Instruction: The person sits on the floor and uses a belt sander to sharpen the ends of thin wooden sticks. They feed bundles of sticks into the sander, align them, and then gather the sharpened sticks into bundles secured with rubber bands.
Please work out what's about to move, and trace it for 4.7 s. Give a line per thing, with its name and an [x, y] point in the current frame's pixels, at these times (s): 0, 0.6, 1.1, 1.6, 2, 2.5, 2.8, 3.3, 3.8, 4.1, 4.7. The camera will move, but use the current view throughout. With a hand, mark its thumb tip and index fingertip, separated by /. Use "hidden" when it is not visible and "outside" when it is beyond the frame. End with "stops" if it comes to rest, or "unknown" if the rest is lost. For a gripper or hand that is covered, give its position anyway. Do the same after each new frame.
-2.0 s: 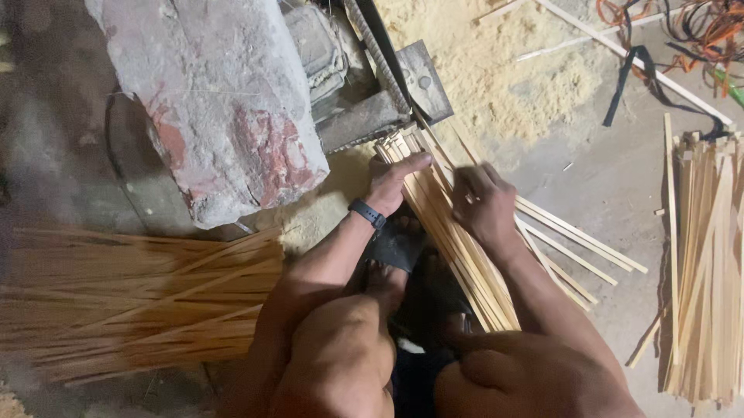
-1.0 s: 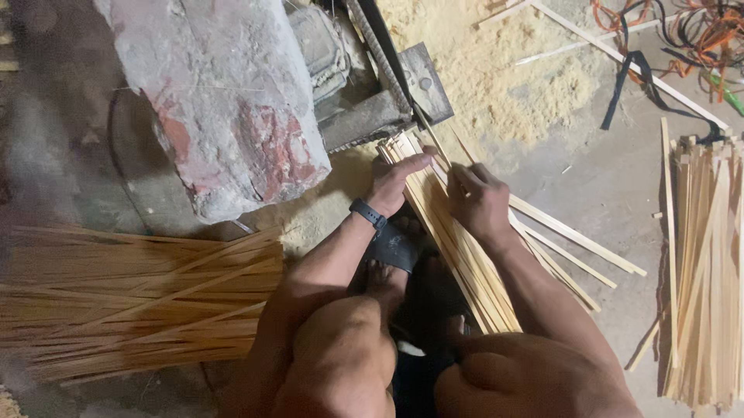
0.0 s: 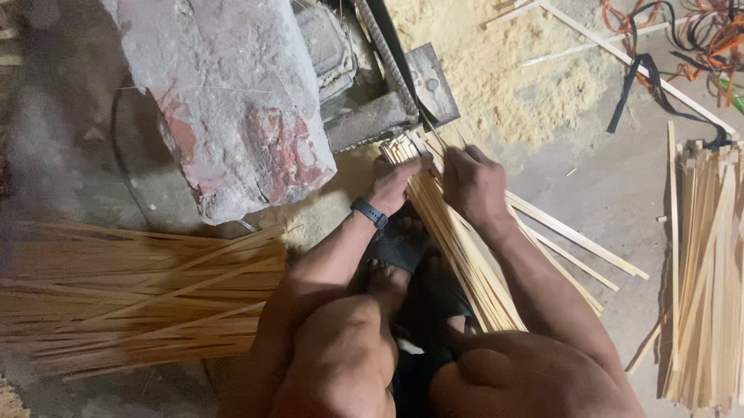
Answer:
right hand: [450, 157]/[448, 160] [462, 175]/[456, 156] [470, 177]/[465, 164] [451, 165]/[450, 154] [461, 172]/[458, 167] [454, 185]/[455, 181] [439, 150]/[440, 160] [459, 183]/[455, 178] [462, 174]/[460, 172] [441, 153]/[439, 150] [446, 161]/[445, 158]

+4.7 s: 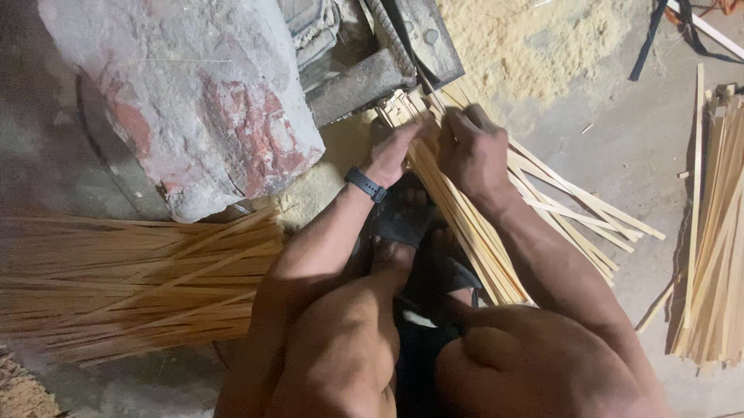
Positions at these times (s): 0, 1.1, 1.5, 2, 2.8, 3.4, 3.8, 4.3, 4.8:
left hand: [423, 119]/[436, 116] [422, 133]/[423, 127] [427, 127]/[428, 124] [421, 128]/[424, 122] [434, 131]/[437, 126] [427, 124]/[438, 120] [427, 129]/[432, 126] [439, 129]/[427, 138] [419, 131]/[424, 125]
right hand: [448, 125]/[447, 122] [468, 131]/[466, 142] [462, 147]/[457, 141] [468, 145]/[466, 135] [466, 162]/[461, 147] [465, 137]/[461, 130] [449, 126]/[449, 125] [469, 163]/[466, 151] [449, 118]/[447, 119]

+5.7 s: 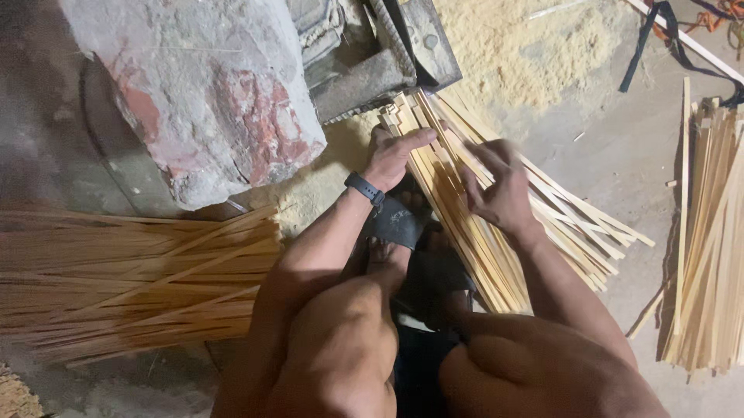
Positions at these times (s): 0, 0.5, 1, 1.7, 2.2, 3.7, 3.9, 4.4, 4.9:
left hand: [430, 139]/[433, 128] [425, 133]/[430, 128] [427, 132]/[435, 127] [423, 138]/[431, 130] [415, 134]/[427, 128] [422, 129]/[428, 124] [418, 132]/[426, 128] [427, 132]/[428, 129] [434, 133]/[437, 130]
right hand: [471, 163]/[469, 149] [470, 145]/[468, 132] [466, 146]/[465, 136] [468, 150]/[465, 137] [440, 119]/[439, 116] [470, 153]/[467, 140] [458, 132]/[455, 134] [472, 164]/[478, 148] [482, 168]/[481, 160]

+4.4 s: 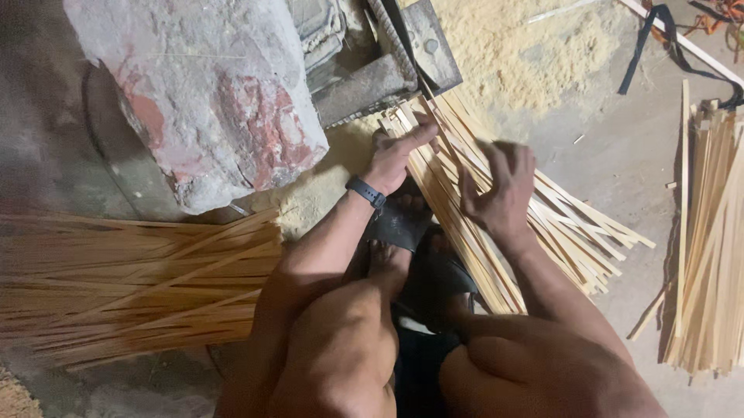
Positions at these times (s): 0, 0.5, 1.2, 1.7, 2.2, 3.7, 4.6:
left hand: [427, 135]/[429, 132] [434, 136]/[438, 133] [429, 146]/[431, 140] [437, 144]/[434, 141] [415, 147]/[419, 143] [433, 146]/[430, 139] [421, 137]/[422, 130]
right hand: [473, 167]/[479, 151] [482, 170]/[481, 163] [482, 168]/[480, 171] [455, 174]/[453, 170] [444, 130]/[446, 136] [455, 172]/[453, 158] [447, 136]/[443, 129]

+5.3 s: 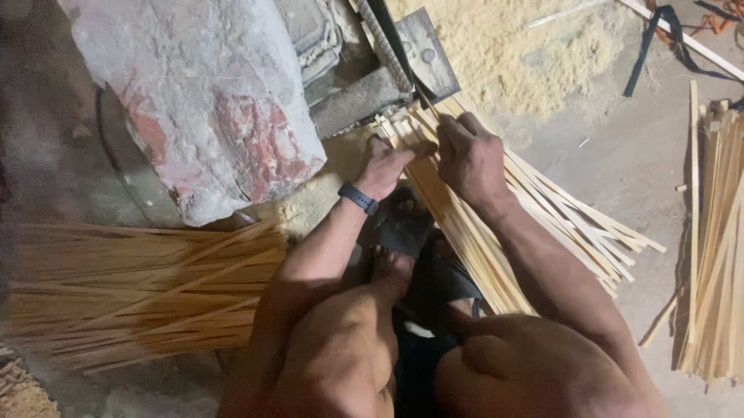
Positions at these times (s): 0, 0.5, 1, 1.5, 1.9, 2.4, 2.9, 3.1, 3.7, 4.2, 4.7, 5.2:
left hand: [417, 150]/[409, 140] [429, 139]/[434, 132] [419, 141]/[416, 132] [418, 150]/[424, 138] [433, 147]/[443, 140] [422, 151]/[427, 133] [428, 143]/[424, 136] [430, 142]/[435, 131] [435, 145]/[434, 137] [413, 151]/[415, 146] [426, 145]/[430, 136] [439, 142]/[440, 134]
right hand: [448, 136]/[439, 122] [466, 170]/[461, 164] [466, 149]/[456, 133] [454, 141]/[453, 142] [475, 166]/[471, 148] [460, 150]/[458, 141] [471, 172]/[469, 152] [457, 161]/[455, 157] [467, 179]/[468, 166] [441, 130]/[438, 126] [460, 143]/[458, 146] [476, 177]/[479, 160]

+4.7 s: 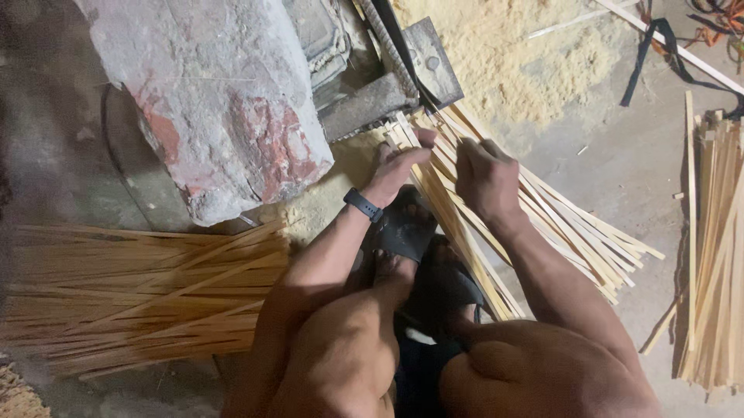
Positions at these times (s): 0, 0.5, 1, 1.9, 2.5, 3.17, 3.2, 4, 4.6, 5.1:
left hand: [427, 151]/[431, 142] [440, 149]/[441, 141] [428, 156]/[427, 147] [426, 155]/[428, 148] [433, 153]/[433, 146] [429, 154]/[432, 145] [430, 155]/[432, 146] [419, 150]/[410, 149] [433, 148]/[426, 144] [436, 153]/[435, 144]
right hand: [462, 149]/[460, 153] [477, 183]/[481, 166] [449, 151]/[446, 139] [446, 148]/[445, 140] [461, 169]/[458, 162] [454, 187]/[451, 175] [456, 185]/[452, 176] [441, 139]/[440, 134] [451, 155]/[448, 146] [464, 183]/[465, 165]

